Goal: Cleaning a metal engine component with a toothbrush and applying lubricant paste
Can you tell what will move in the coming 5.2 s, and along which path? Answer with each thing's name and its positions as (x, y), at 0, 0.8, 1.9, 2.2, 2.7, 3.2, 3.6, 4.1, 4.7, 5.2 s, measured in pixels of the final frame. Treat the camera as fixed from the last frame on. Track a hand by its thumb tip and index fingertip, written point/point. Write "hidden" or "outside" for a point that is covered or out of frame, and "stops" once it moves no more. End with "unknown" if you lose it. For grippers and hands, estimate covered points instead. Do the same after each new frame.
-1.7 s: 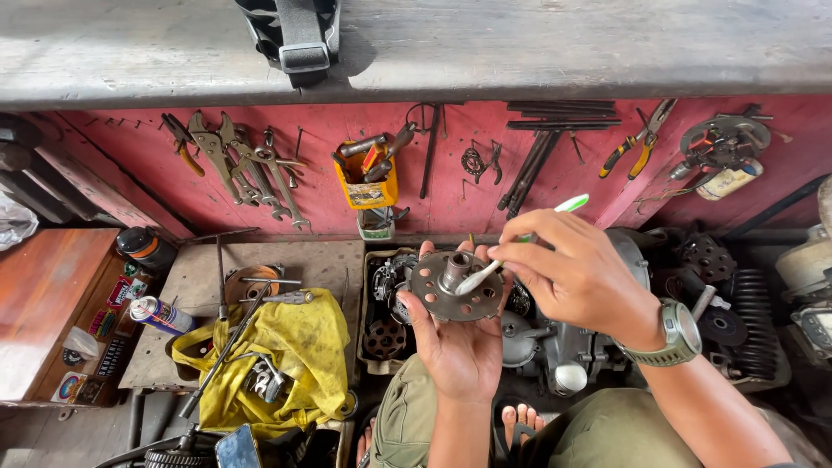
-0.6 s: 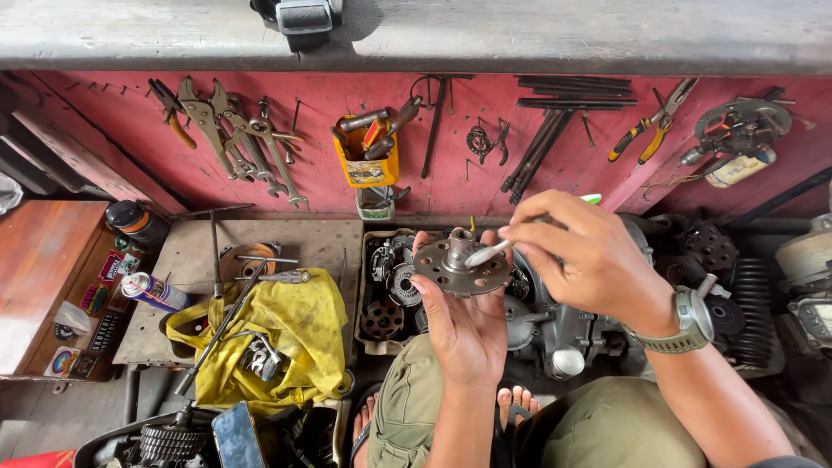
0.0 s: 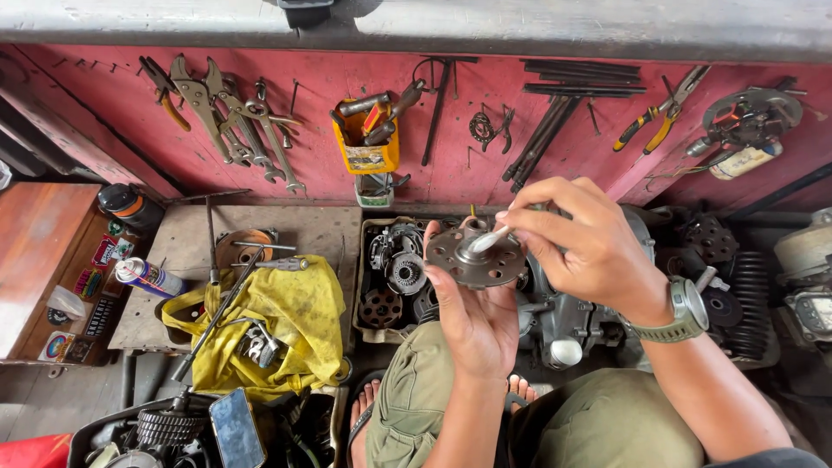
perforated metal clutch disc with shaft: (474, 256) (472, 257) (463, 254) (468, 255) (458, 263) (468, 250) (463, 249) (465, 256) (467, 260) (476, 256)
white and green toothbrush: (516, 224) (555, 190) (562, 188) (527, 221) (532, 212) (533, 212) (525, 218) (516, 210) (522, 214) (545, 185)
left hand: (428, 272)/(435, 226) (419, 276)/(440, 229) (474, 285)/(414, 244) (489, 284)/(423, 244) (483, 293)/(400, 235) (509, 276)/(416, 225) (507, 274)/(409, 228) (515, 275)/(409, 242) (521, 280)/(414, 245) (507, 296)/(418, 225)
right hand: (524, 223)/(508, 220) (547, 195)/(532, 193) (558, 196)/(537, 193) (528, 220)/(513, 219) (532, 215)/(515, 214) (531, 215)/(518, 212) (527, 220)/(510, 217) (520, 214)/(502, 212) (520, 215)/(506, 211) (545, 189)/(525, 189)

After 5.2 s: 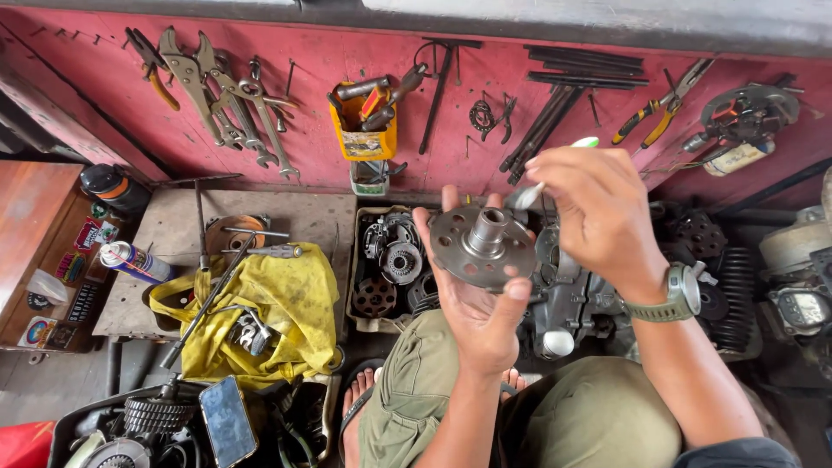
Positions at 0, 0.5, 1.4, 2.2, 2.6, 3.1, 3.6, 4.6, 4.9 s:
perforated metal clutch disc with shaft: (482, 246) (488, 264) (493, 262) (484, 262) (478, 257) (467, 250) (462, 256) (455, 256) (454, 257)
white and green toothbrush: (553, 175) (573, 176) (559, 200) (579, 184) (580, 199) (547, 212) (550, 218) (550, 226) (547, 228)
left hand: (515, 287)/(421, 214) (426, 280)/(513, 223) (441, 270)/(513, 241) (424, 268)/(507, 231) (420, 268)/(494, 224) (407, 280)/(492, 238) (404, 294)/(484, 245) (396, 295)/(473, 219) (400, 294)/(467, 220)
right hand: (553, 180)/(532, 179) (569, 175)/(548, 176) (555, 203)/(528, 197) (576, 183)/(568, 176) (573, 198)/(567, 190) (530, 207)/(530, 215) (532, 213)/(532, 227) (531, 218)/(532, 224) (528, 220)/(530, 229)

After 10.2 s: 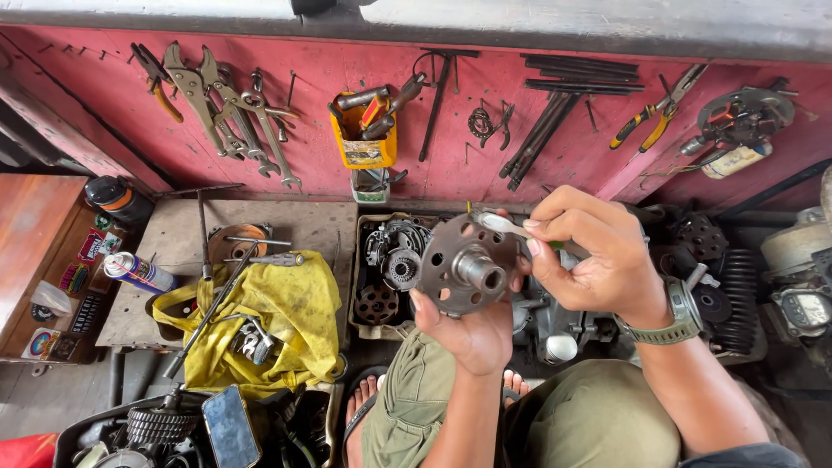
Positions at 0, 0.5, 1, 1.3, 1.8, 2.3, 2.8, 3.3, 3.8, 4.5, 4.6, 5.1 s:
perforated metal clutch disc with shaft: (468, 263) (468, 262) (458, 256) (452, 255) (447, 256) (458, 260) (457, 256) (451, 255) (478, 257) (487, 255) (484, 255) (469, 252)
white and green toothbrush: (547, 241) (553, 240) (570, 213) (554, 233) (537, 242) (537, 246) (563, 208) (547, 235) (549, 222) (556, 204) (585, 187) (581, 197)
left hand: (409, 290)/(476, 221) (406, 292)/(472, 230) (401, 279)/(476, 219) (392, 289)/(471, 233) (387, 293)/(464, 219) (396, 286)/(465, 218) (391, 279)/(474, 220) (391, 280)/(458, 216) (409, 282)/(491, 230) (414, 264)/(520, 265) (408, 262)/(516, 268) (396, 263)/(492, 243)
right hand: (530, 230)/(537, 242) (536, 227)/(541, 239) (564, 209)/(561, 200) (532, 226)/(534, 227) (519, 236)/(527, 245) (519, 239)/(527, 250) (553, 203)/(553, 197) (531, 229)/(523, 235) (533, 219)/(527, 225) (538, 200)/(532, 208) (562, 182)/(553, 185) (559, 192)/(554, 188)

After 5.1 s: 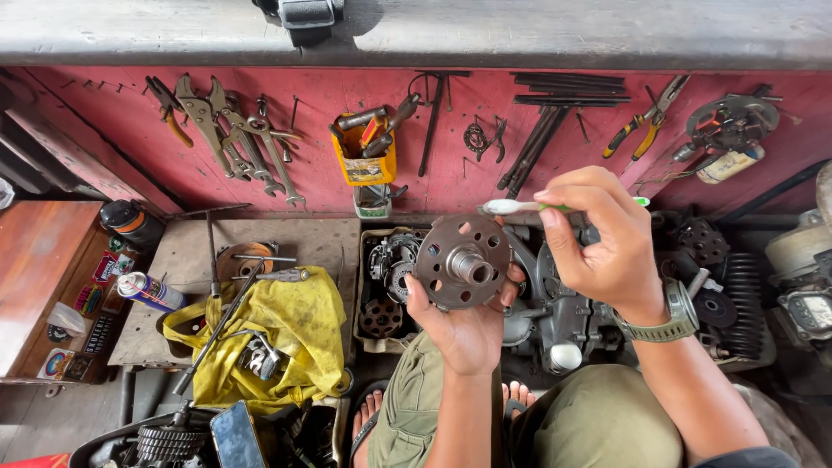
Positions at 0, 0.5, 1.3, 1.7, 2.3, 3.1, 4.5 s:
white and green toothbrush: (566, 205) (550, 215) (558, 216) (546, 232) (545, 230) (548, 230) (552, 236)
left hand: (394, 274)/(485, 252) (390, 291)/(473, 238) (406, 296)/(464, 234) (408, 292)/(464, 226) (414, 299)/(467, 228) (408, 306)/(459, 227) (411, 309)/(466, 229)
right hand: (545, 202)/(540, 198) (527, 214)/(518, 214) (534, 221)/(536, 227) (525, 227)/(527, 234) (527, 224)/(527, 227) (531, 228)/(530, 235) (536, 230)/(531, 237)

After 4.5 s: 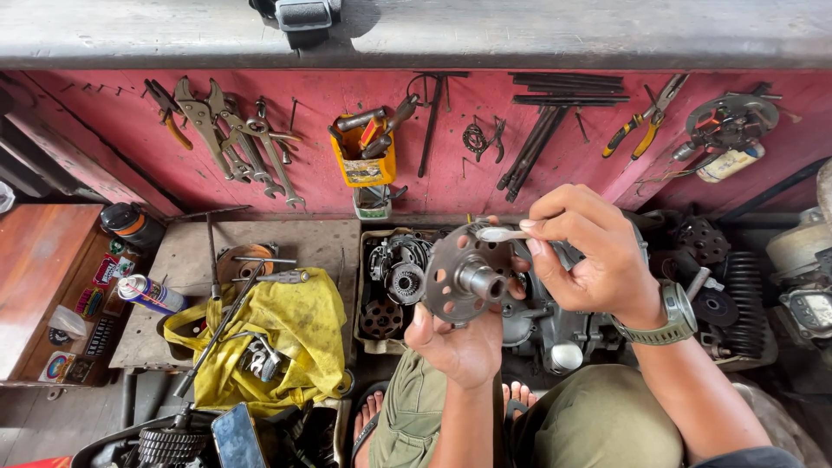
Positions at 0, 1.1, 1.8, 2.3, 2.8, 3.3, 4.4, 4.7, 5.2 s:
perforated metal clutch disc with shaft: (467, 273) (462, 272) (468, 269) (475, 270) (476, 266) (481, 268) (493, 279) (497, 277) (481, 270)
white and green toothbrush: (551, 237) (553, 236) (564, 245) (568, 244) (575, 242) (569, 238) (577, 241) (577, 241) (598, 213)
left hand: (411, 311)/(465, 230) (402, 291)/(458, 225) (422, 249)/(499, 229) (430, 238)/(505, 230) (436, 235)/(504, 228) (435, 237)/(515, 231) (451, 262)/(507, 222) (445, 264)/(501, 216) (431, 253)/(496, 207)
right hand: (535, 230)/(530, 237) (547, 238)/(542, 231) (549, 243)/(552, 239) (554, 238)/(553, 236) (563, 236)/(563, 238) (560, 232)/(553, 226) (563, 236)/(557, 229) (560, 233)/(552, 232) (588, 206)/(571, 197)

